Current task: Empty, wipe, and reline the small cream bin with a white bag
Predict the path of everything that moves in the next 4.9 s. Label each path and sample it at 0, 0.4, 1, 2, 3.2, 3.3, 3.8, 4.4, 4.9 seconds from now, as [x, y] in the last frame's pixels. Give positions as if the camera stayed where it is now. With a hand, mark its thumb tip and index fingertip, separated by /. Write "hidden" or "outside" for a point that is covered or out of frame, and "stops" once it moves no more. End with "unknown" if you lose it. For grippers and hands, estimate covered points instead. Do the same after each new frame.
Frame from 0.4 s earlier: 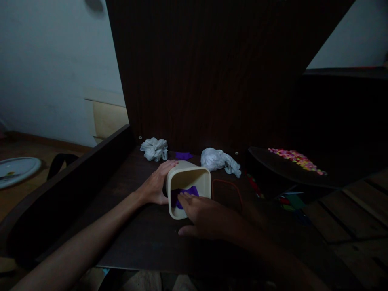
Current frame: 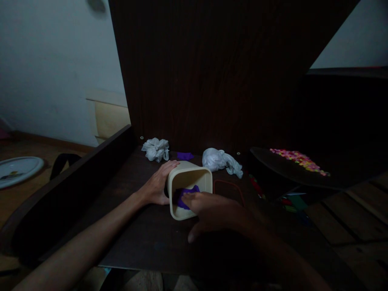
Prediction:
purple cloth: [187, 197] [190, 201] [185, 208] [185, 206] [189, 206] [188, 206] [186, 199] [185, 205] [186, 204]
right hand: [189, 242]/[180, 207] [200, 202]/[183, 196] [191, 201]/[181, 198] [182, 194]/[178, 193] [191, 234]/[181, 211] [187, 236]/[182, 211] [170, 234]/[177, 197] [196, 210]/[183, 210] [195, 208]/[188, 211]

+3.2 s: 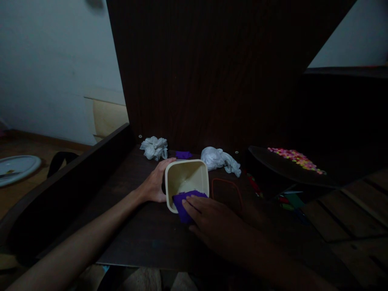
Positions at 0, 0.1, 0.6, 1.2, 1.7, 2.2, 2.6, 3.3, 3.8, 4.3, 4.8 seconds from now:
right hand: [189, 232]/[179, 208] [185, 234]/[180, 209] [168, 232]/[175, 195] [194, 208]/[182, 208] [193, 206]/[186, 209] [193, 208]/[186, 208] [192, 205]/[189, 208] [200, 201]/[185, 207] stops

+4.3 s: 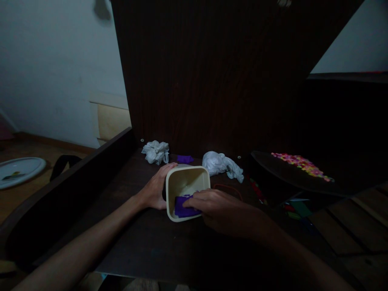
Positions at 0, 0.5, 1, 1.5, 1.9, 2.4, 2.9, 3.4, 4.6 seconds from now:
purple cloth: [186, 206] [186, 207] [184, 206] [190, 199] [187, 194] [187, 203] [193, 204] [190, 197] hidden
right hand: [203, 212]/[183, 213] [202, 210]/[186, 214] [200, 218]/[189, 217] [177, 244]/[183, 207] [170, 235]/[179, 195] [176, 238]/[179, 205] [184, 229]/[184, 207] [173, 244]/[183, 201] [152, 237]/[160, 189]

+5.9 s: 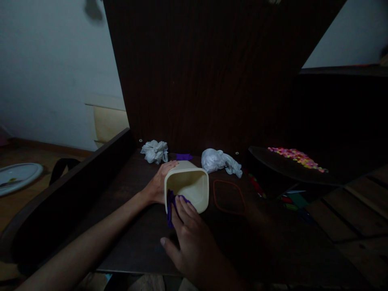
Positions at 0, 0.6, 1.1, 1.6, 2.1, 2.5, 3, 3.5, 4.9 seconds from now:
purple cloth: [175, 205] [191, 199] [198, 193] [188, 194] [184, 191] [185, 198] [183, 205] stops
right hand: [160, 240]/[168, 204] [179, 223]/[183, 200] [187, 220]/[189, 199] [200, 200]/[196, 200] [193, 196]/[190, 196] [193, 211]/[188, 209] [191, 209]/[181, 213] [197, 208]/[182, 211] [193, 212]/[183, 215]

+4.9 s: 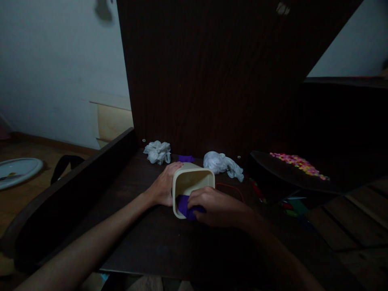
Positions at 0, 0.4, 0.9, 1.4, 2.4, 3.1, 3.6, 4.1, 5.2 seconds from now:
purple cloth: [189, 208] [187, 206] [185, 208] [184, 210] [187, 204] [193, 201] [206, 200] hidden [198, 205]
right hand: [196, 214]/[186, 217] [188, 209]/[184, 207] [187, 211]/[180, 213] [187, 212]/[180, 212] [179, 230]/[178, 204] [180, 225]/[180, 202] [195, 221]/[193, 204] [172, 241]/[175, 196] [187, 237]/[189, 207]

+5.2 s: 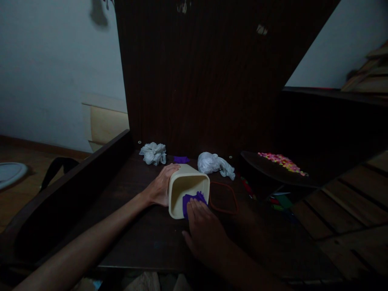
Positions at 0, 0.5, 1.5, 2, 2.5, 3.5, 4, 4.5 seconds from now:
small cream bin: [189, 191] [186, 190] [187, 190] [186, 190] [185, 188] [181, 177] [183, 185] [184, 185]
purple cloth: [193, 202] [186, 187] [187, 193] [182, 191] [190, 199] [166, 181] [175, 204] [174, 197]
left hand: [179, 206]/[180, 171] [177, 208]/[177, 171] [178, 205]/[179, 169] [177, 204]/[178, 170] [175, 205]/[178, 166] [175, 187]/[165, 160] [177, 200]/[175, 167] [178, 196]/[176, 167]
right hand: [183, 232]/[185, 204] [169, 231]/[171, 198] [182, 235]/[180, 194] [169, 230]/[164, 200] [187, 212]/[181, 200] [163, 193]/[162, 187] [168, 221]/[171, 198] [153, 222]/[164, 191]

